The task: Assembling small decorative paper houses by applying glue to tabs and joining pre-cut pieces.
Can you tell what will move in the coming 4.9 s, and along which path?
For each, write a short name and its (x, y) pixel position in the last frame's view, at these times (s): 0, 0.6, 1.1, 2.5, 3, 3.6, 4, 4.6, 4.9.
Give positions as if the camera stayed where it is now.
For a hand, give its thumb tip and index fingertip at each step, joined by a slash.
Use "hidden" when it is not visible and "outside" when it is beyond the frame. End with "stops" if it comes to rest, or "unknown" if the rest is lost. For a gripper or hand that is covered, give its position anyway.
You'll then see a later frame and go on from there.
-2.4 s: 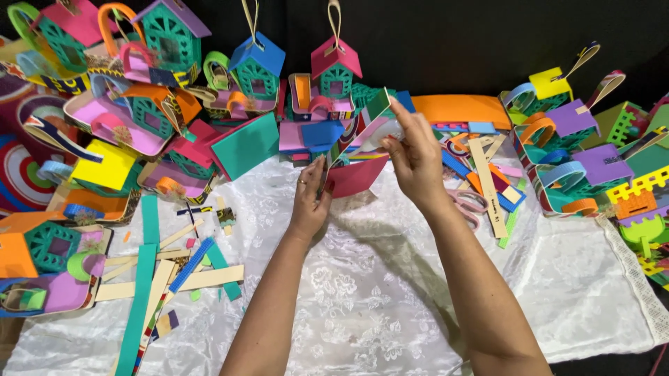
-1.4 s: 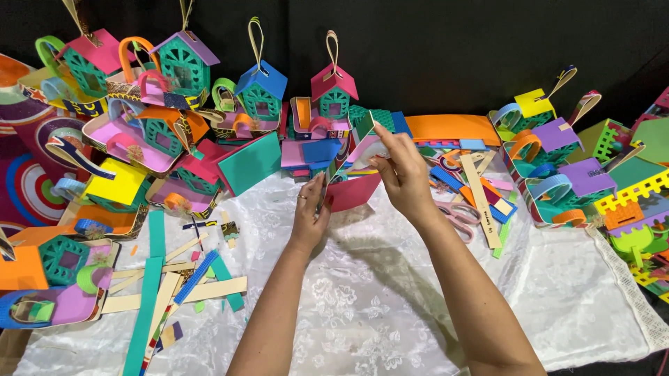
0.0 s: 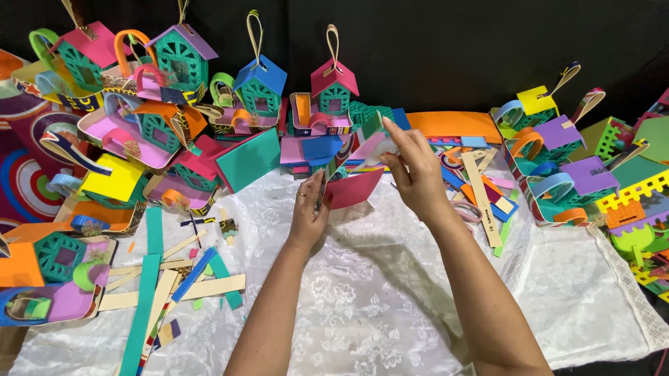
small clear glue bottle: (380, 153) (392, 149) (396, 148) (389, 148) (382, 151) (372, 153) (369, 154) (389, 147) (415, 143)
right hand: (386, 152)/(389, 119) (393, 149)/(395, 116) (398, 149)/(401, 116) (392, 150)/(395, 116) (382, 153)/(387, 118) (375, 155)/(378, 121) (369, 156)/(372, 122) (390, 148)/(396, 114) (421, 144)/(431, 110)

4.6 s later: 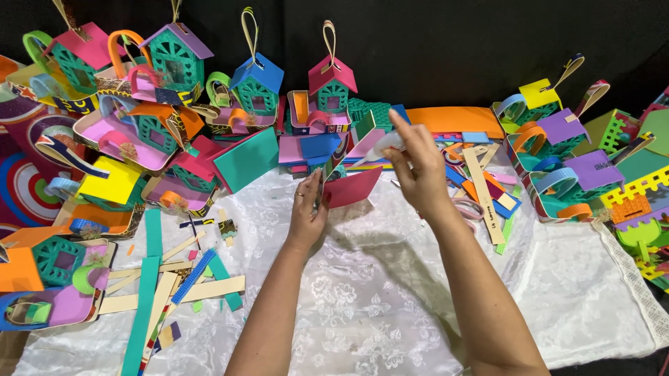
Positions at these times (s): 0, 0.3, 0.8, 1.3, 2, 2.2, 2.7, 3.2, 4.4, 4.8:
small clear glue bottle: (388, 145) (414, 140) (414, 141) (416, 141) (428, 139) (429, 139) (400, 146) (407, 143) (420, 156) (413, 157)
right hand: (389, 147)/(395, 112) (421, 141)/(430, 106) (421, 143)/(429, 107) (421, 143)/(429, 107) (430, 141)/(440, 107) (433, 141)/(445, 106) (403, 148)/(410, 113) (411, 146)/(420, 111) (404, 158)/(415, 154) (404, 166)/(413, 155)

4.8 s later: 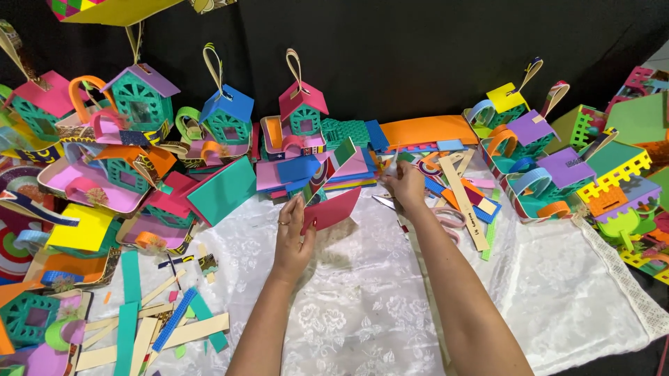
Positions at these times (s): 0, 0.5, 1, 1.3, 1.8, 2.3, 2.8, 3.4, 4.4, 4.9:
left hand: (311, 225)/(301, 199) (311, 224)/(301, 199) (305, 222)/(299, 195) (304, 221)/(296, 194) (305, 221)/(303, 198) (306, 221)/(306, 197) (306, 220)/(306, 197) (304, 220)/(305, 196) (303, 219)/(303, 195) (305, 217)/(315, 196)
right hand: (382, 179)/(390, 168) (398, 165)/(422, 154) (315, 184)/(313, 164) (345, 176)/(336, 168) (357, 179)/(345, 175) (362, 178)/(347, 176) (365, 179)/(346, 176) (369, 180)/(346, 176) stops

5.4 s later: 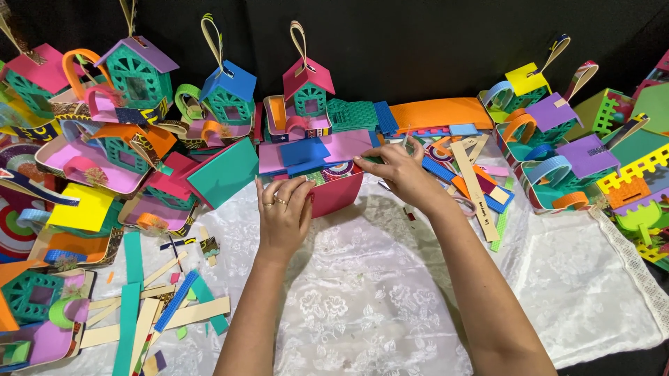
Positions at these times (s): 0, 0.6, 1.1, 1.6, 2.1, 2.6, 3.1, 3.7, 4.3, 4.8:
small craft house with blue roof and red base: (323, 178) (320, 179) (319, 182) (323, 225) (324, 194) (323, 193) (322, 191) (325, 197) stops
left hand: (308, 198)/(314, 181) (306, 197)/(312, 183) (311, 219)/(292, 179) (277, 203)/(274, 191) (317, 238)/(277, 184) (312, 236)/(295, 190) (311, 235)/(309, 225) stops
right hand: (378, 171)/(356, 163) (333, 194)/(331, 180) (353, 182)/(348, 169) (367, 255)/(364, 253) (347, 231)/(344, 217) (346, 229)/(343, 224) (332, 229)/(335, 215) (387, 185)/(388, 180) (401, 194)/(398, 185) (423, 179)/(422, 178)

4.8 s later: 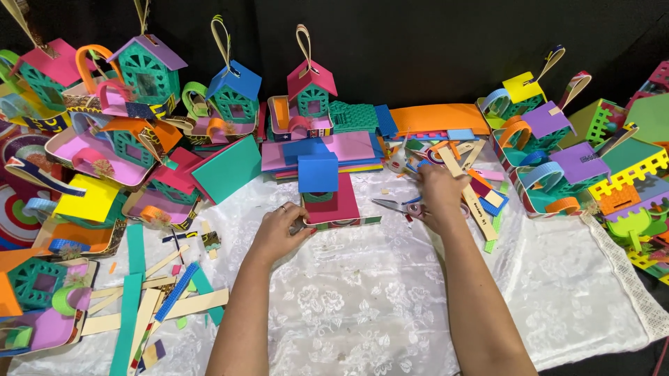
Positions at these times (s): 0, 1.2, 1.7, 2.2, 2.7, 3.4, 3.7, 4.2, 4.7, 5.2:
left hand: (311, 232)/(308, 219) (311, 232)/(310, 222) (308, 229)/(308, 220) (311, 232)/(309, 221) (312, 231)/(309, 221) (309, 230)/(309, 219) (311, 230)/(309, 220) (313, 228)/(310, 219) (296, 221)/(301, 203) (302, 223)/(305, 215)
right hand: (421, 179)/(420, 178) (327, 231)/(327, 232) (318, 229)/(319, 234) (342, 219)/(346, 222) (350, 219)/(349, 221) (362, 215)/(358, 219) (344, 221)/(345, 226) (326, 227)/(328, 230) (320, 231)/(320, 227) (328, 232)/(328, 229)

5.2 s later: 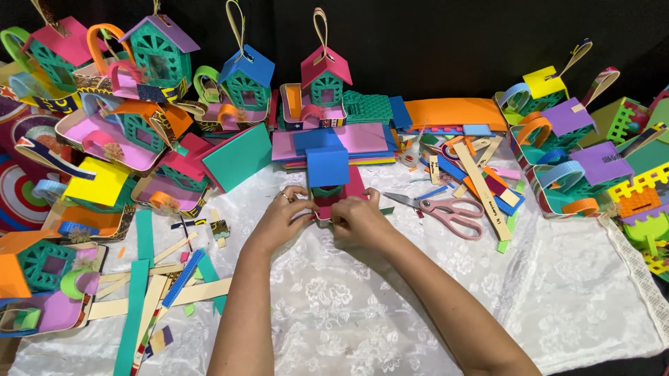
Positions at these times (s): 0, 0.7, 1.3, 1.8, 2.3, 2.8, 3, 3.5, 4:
small craft house with blue roof and red base: (331, 183) (326, 179) (331, 181) (332, 180) (332, 177) (335, 173) (335, 173) (353, 153) (331, 158)
left hand: (311, 217)/(315, 208) (316, 218)/(312, 214) (325, 213)/(318, 212) (326, 205)/(320, 206) (327, 208)/(321, 206) (360, 229)/(351, 230) (356, 227)/(348, 232) (357, 232)/(349, 238) (357, 234)/(355, 227)
right hand: (338, 226)/(337, 223) (352, 207)/(351, 199) (375, 240)/(365, 237) (372, 239)/(363, 238) (371, 228)/(364, 231) (345, 208)/(344, 205) (344, 208)/(344, 205) (355, 191)/(360, 191) (346, 194)/(343, 191)

